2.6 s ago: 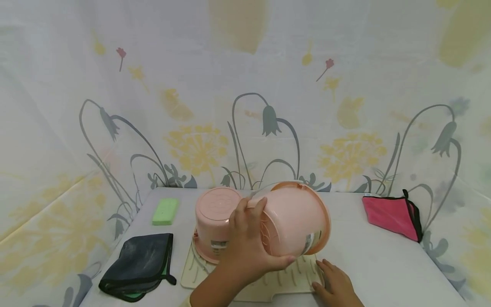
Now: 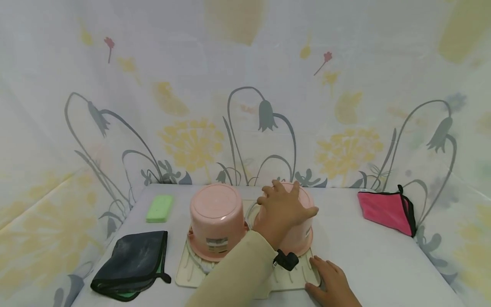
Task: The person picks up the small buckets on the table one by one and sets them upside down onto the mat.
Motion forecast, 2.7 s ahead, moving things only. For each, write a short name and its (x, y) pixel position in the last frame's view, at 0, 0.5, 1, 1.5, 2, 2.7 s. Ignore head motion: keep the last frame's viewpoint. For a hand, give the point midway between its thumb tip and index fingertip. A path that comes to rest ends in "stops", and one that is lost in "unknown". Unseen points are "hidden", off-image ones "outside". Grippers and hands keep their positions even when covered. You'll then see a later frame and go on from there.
left hand: (308, 192) (305, 191) (295, 195) (285, 207) (275, 234) unknown

